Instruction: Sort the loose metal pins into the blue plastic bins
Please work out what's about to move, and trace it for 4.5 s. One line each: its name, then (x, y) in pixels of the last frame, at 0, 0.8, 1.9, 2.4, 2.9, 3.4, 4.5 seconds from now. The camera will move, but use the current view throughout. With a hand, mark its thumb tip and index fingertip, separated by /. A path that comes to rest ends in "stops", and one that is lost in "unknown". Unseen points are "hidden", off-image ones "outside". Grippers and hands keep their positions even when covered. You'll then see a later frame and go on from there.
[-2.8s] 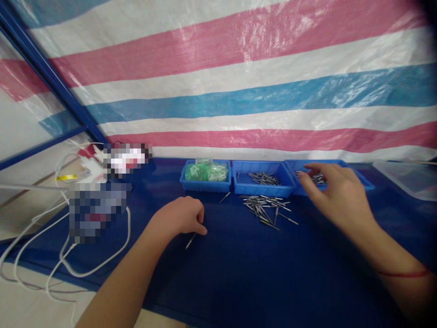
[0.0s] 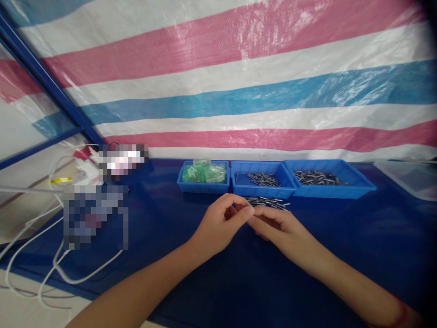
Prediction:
thin metal pin: (249, 209) (262, 204) hidden hidden hidden hidden hidden
thin metal pin: hidden hidden (228, 198) (235, 200) (253, 208) (253, 214) hidden
left hand: (253, 210)/(250, 213) (253, 214)/(253, 217) (229, 206)/(232, 203) (235, 206)/(243, 192) (253, 214)/(253, 210) (258, 221)/(251, 218) (245, 216)/(243, 215)
right hand: (247, 220)/(244, 226) (271, 204)/(272, 211) (273, 222)/(267, 212) (263, 218)/(259, 213) (257, 210)/(256, 212) (260, 212)/(255, 214) (274, 193)/(269, 201)

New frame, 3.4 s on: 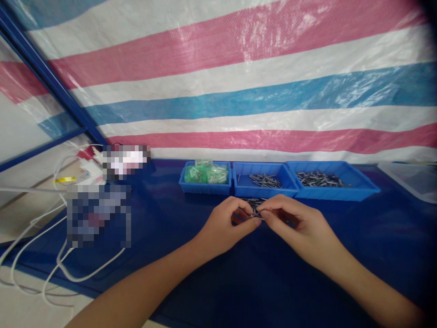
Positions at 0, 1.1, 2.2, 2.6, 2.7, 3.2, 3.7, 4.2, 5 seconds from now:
thin metal pin: hidden (249, 216) (255, 211) (250, 206) (260, 189) hidden hidden hidden hidden
thin metal pin: hidden hidden hidden hidden hidden (254, 222) (256, 210) (258, 208) (254, 204)
left hand: (260, 221)/(254, 218) (247, 217)/(245, 215) (259, 219)/(258, 218) (256, 216)/(251, 209) (257, 219)/(253, 206) (253, 225)/(255, 222) (254, 215)/(253, 214) (254, 213)/(254, 216) (249, 206)/(249, 203)
right hand: (263, 213)/(258, 215) (276, 193)/(271, 202) (259, 214)/(255, 212) (259, 210)/(255, 214) (270, 197)/(265, 201) (307, 176)/(298, 179) (261, 210)/(258, 209) (263, 205)/(260, 206) (259, 210)/(256, 208)

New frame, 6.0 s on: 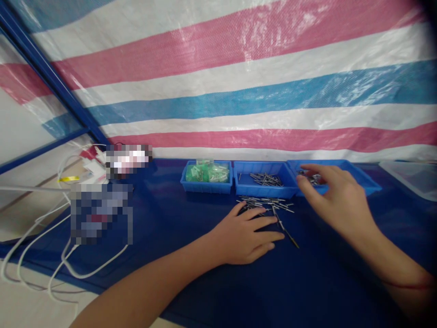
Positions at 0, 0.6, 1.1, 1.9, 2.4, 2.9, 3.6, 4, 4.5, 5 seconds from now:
thin metal pin: hidden hidden hidden hidden hidden hidden (257, 210) (259, 206) (256, 208) (289, 170)
left hand: (277, 249)/(286, 240) (258, 231)/(264, 230) (254, 220)/(263, 217) (256, 203)/(256, 196) (254, 202)/(256, 201) (257, 206)/(259, 205) (254, 211)/(251, 215) (264, 210)/(263, 212) (263, 214)/(255, 210) (255, 215)/(255, 205)
right hand: (302, 178)/(302, 167) (282, 192)/(278, 186) (267, 204)/(262, 203) (254, 213)/(254, 220) (259, 210)/(257, 213) (279, 195)/(279, 204) (269, 205)/(265, 203) (263, 207)/(258, 209) (266, 208)/(263, 209) (296, 181)/(290, 185)

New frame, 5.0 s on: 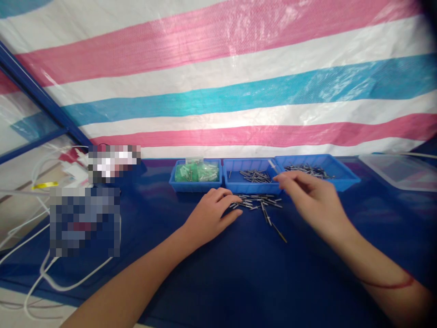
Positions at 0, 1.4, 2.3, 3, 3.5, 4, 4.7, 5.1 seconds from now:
thin metal pin: hidden (241, 200) (242, 205) (297, 159) hidden hidden hidden hidden
thin metal pin: hidden hidden hidden (207, 232) (206, 227) (243, 210) (239, 207) (275, 167)
left hand: (242, 214)/(242, 204) (236, 202)/(242, 198) (244, 209)/(242, 208) (224, 202)/(226, 205) (201, 232)/(199, 232) (244, 214)/(244, 218) (246, 212)/(241, 210) (248, 219)/(250, 210)
right hand: (280, 179)/(275, 183) (249, 202)/(246, 203) (253, 209)/(246, 208) (296, 167)/(287, 168) (275, 178)/(267, 181) (247, 208)/(245, 211) (249, 209)/(244, 210) (278, 178)/(272, 182)

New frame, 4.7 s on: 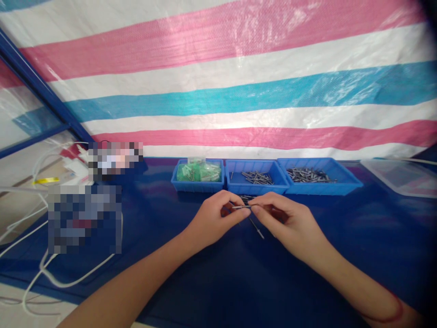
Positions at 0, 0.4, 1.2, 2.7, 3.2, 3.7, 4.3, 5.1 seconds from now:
thin metal pin: (243, 207) (281, 168) hidden hidden hidden hidden hidden hidden
thin metal pin: (257, 229) (257, 229) (254, 225) (271, 181) hidden hidden hidden hidden
thin metal pin: hidden hidden hidden hidden (240, 217) (248, 208) (244, 207) hidden
left hand: (250, 213)/(245, 211) (252, 220)/(254, 210) (251, 223)/(249, 223) (245, 212)/(248, 206) (239, 216)/(239, 218) (250, 212)/(246, 212) (250, 212)/(244, 210) (238, 209)/(243, 206)
right hand: (253, 210)/(248, 211) (283, 179)/(276, 183) (272, 188)/(266, 193) (285, 181)/(283, 188) (278, 187)/(275, 183) (250, 208)/(249, 210) (255, 209)/(249, 210) (291, 175)/(280, 178)

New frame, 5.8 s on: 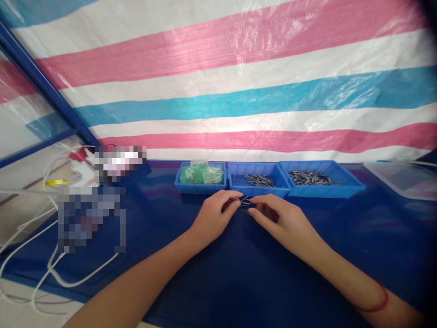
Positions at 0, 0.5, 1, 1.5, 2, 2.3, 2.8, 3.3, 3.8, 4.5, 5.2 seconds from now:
thin metal pin: (244, 200) (249, 207) (247, 211) (244, 208) hidden hidden hidden hidden hidden hidden hidden
thin metal pin: hidden hidden hidden hidden (256, 215) (250, 213) (249, 208) (246, 207) (250, 204) (291, 175) hidden
left hand: (241, 204)/(244, 198) (252, 213)/(252, 205) (254, 218)/(249, 217) (250, 213)/(243, 210) (247, 219)/(252, 214) (244, 214)/(245, 215) (243, 207)/(245, 211) (243, 205)/(243, 200) (245, 206)/(247, 203) (245, 215)/(247, 206) (242, 206)/(245, 208)
right hand: (253, 210)/(249, 206) (253, 208)/(251, 212) (252, 214)/(248, 215) (258, 212)/(251, 214) (314, 169)/(303, 171) (295, 178)/(287, 179) (257, 207)/(254, 211) (249, 213)/(242, 216) (254, 209)/(253, 209) (299, 178)/(298, 184) (262, 205)/(259, 199)

